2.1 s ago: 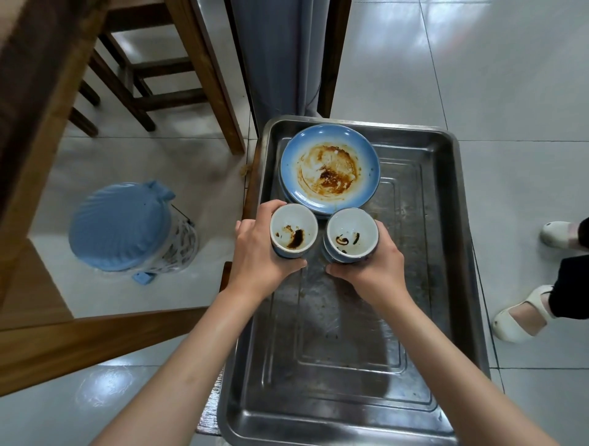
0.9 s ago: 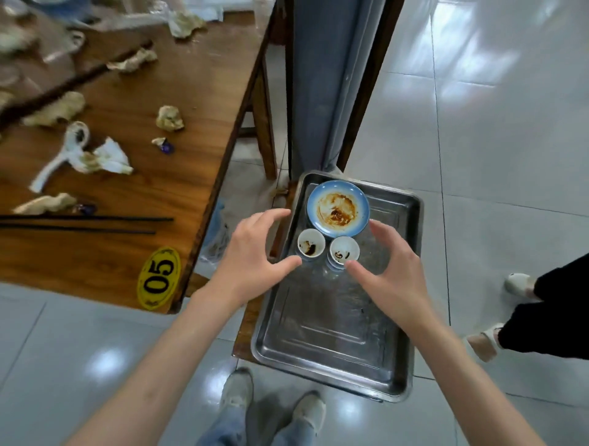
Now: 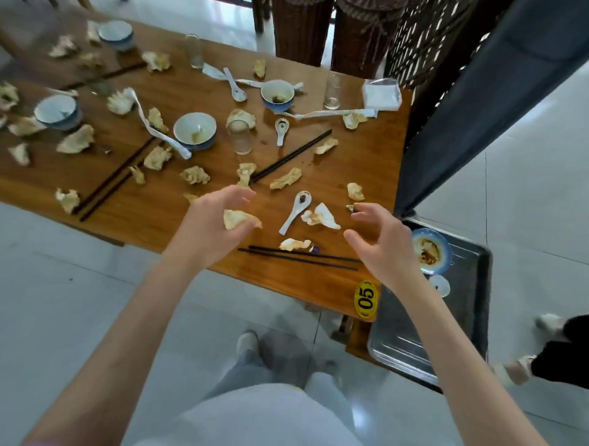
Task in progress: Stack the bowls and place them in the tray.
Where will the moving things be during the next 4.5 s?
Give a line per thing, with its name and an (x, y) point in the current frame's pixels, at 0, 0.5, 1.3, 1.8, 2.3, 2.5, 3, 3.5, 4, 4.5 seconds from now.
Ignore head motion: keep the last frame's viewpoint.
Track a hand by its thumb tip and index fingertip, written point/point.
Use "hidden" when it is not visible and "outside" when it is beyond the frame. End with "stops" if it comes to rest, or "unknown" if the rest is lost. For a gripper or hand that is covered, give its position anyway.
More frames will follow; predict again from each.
blue bowl with dark sauce residue: (277, 95) (277, 95) (277, 95) (278, 96) (269, 81) (250, 74) (178, 65) (90, 71) (49, 93) (55, 106)
left hand: (259, 222)/(259, 194) (203, 137)/(199, 115) (249, 103)/(256, 79) (264, 109)/(271, 84) (254, 94)/(261, 68) (237, 89)/(242, 61) (163, 84)/(170, 51) (75, 88)/(83, 58) (42, 112)/(44, 78) (44, 124)/(50, 94)
right hand: (342, 230)/(352, 204) (282, 170)/(290, 149) (280, 114)/(301, 96) (274, 112)/(293, 95) (266, 100)/(284, 77) (248, 93)/(265, 68) (175, 85)/(195, 59) (86, 94)/(108, 68) (45, 108)/(64, 85) (49, 121)/(70, 97)

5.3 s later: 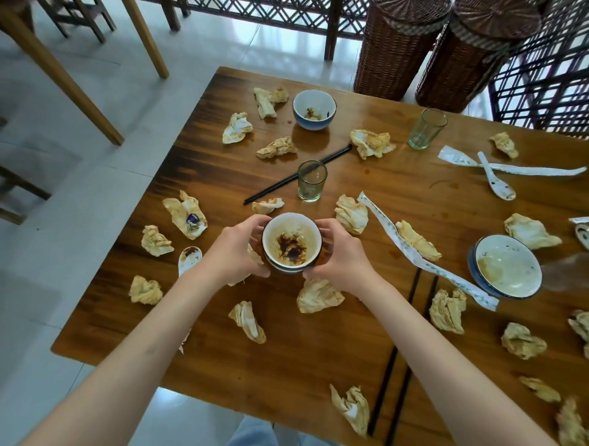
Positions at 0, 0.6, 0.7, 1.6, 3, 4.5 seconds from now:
blue bowl with dark sauce residue: (292, 240) (300, 201) (304, 168) (319, 89) (316, 98) (560, 239)
blue bowl with white inside: (291, 263) (300, 229) (303, 200) (315, 114) (311, 124) (530, 266)
blue bowl with white inside: (314, 109) (314, 109) (314, 109) (314, 109) (310, 126) (537, 278)
left hand: (271, 273)/(272, 218) (282, 239)/(279, 184) (284, 207)/(281, 151) (304, 113)/(305, 76) (301, 132)/(304, 96) (521, 285)/(525, 225)
right hand: (300, 275)/(310, 226) (310, 244)/(318, 187) (312, 212)/(321, 155) (317, 117)/(330, 89) (313, 132)/(327, 103) (545, 294)/(567, 234)

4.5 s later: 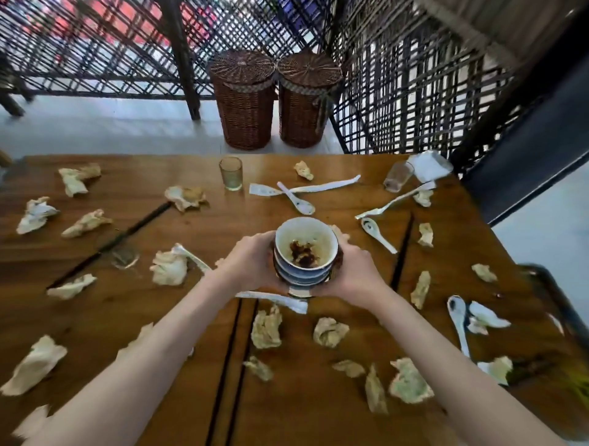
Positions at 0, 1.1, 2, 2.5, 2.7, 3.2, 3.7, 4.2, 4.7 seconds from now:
blue bowl with dark sauce residue: (306, 244) (307, 259) (307, 262) (336, 260) (377, 274) (550, 301) outside outside outside
blue bowl with white inside: (305, 269) (306, 282) (304, 286) (328, 289) (368, 306) (542, 337) outside outside outside
blue bowl with white inside: (304, 280) (305, 289) (304, 292) (327, 297) (367, 314) (549, 350) outside outside outside
blue bowl with pale broth residue: (301, 292) (301, 292) (301, 299) (321, 305) (358, 321) (525, 355) outside outside outside
left hand: (293, 290)/(291, 238) (292, 297)/(290, 249) (290, 303)/(292, 250) (310, 307)/(317, 249) (344, 323)/(353, 262) (510, 360)/(508, 291) outside outside outside
right hand: (301, 292)/(313, 238) (307, 298)/(317, 259) (308, 306)/(314, 257) (329, 318)/(345, 259) (366, 335)/(381, 276) (548, 375)/(549, 306) outside outside outside

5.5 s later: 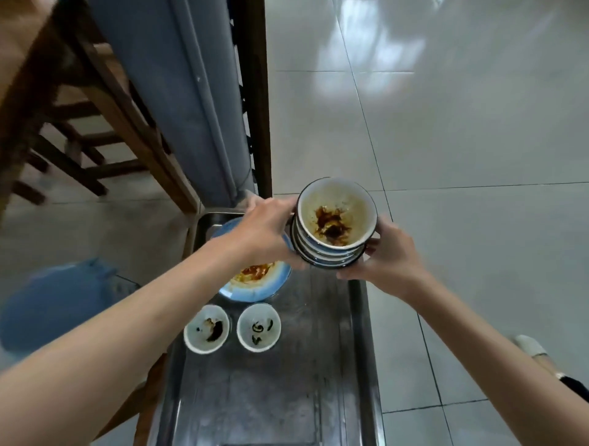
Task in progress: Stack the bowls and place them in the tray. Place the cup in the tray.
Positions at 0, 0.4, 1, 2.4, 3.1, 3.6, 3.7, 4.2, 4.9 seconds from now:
blue bowl with dark sauce residue: (336, 214) (329, 234) (326, 239) (329, 240) stops
blue bowl with white inside: (331, 247) (325, 261) (323, 265) (324, 265) (327, 248) stops
blue bowl with white inside: (329, 256) (323, 267) (321, 270) (321, 270) (325, 252) stops
blue bowl with pale broth residue: (327, 264) (321, 273) (319, 275) (318, 274) (323, 255) stops
left hand: (310, 259)/(313, 214) (309, 272)/(311, 230) (308, 272)/(307, 227) (308, 273)/(309, 219) (236, 257)/(237, 202) unknown
right hand: (335, 277)/(345, 217) (330, 281)/(339, 231) (326, 281)/(336, 235) (330, 278)/(341, 228) (322, 287)/(329, 224) unknown

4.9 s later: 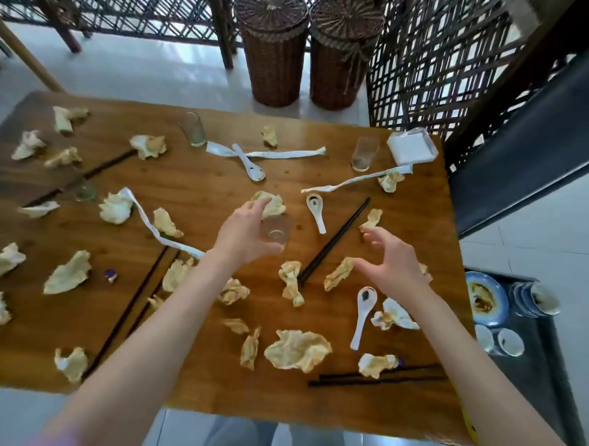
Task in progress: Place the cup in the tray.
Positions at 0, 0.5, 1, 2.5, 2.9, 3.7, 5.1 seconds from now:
clear drinking glass: (275, 230) (274, 230) (311, 171) (349, 226) (433, 321) outside (465, 362)
clear drinking glass: (364, 154) (364, 154) (364, 154) (429, 234) (522, 350) outside (497, 369)
left hand: (284, 247)/(271, 196) (288, 241)/(273, 216) (327, 184)/(314, 163) (366, 250)/(350, 218) (453, 353)/(440, 311) outside (477, 373)/(458, 351)
right hand: (347, 258)/(360, 224) (344, 242)/(354, 212) (362, 183)/(380, 162) (405, 241)/(435, 221) (495, 354)/(538, 335) outside (486, 378)/(500, 365)

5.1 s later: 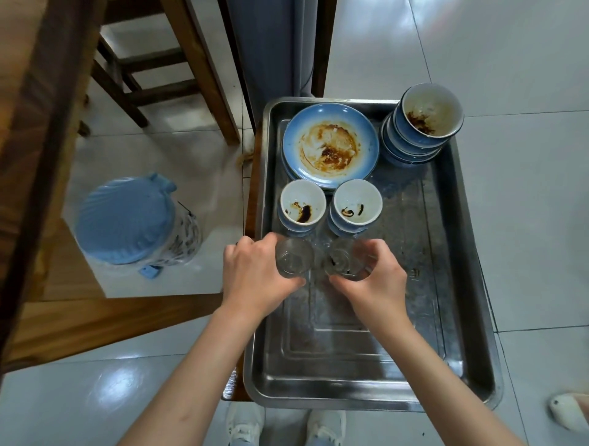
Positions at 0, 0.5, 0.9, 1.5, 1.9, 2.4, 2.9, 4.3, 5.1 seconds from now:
left hand: (310, 270)/(282, 241) (313, 267)/(284, 236) (315, 268)/(285, 232) (313, 306)/(273, 216) unknown
right hand: (329, 277)/(351, 250) (329, 279)/(350, 249) (327, 281)/(353, 239) (350, 289)/(390, 204) unknown

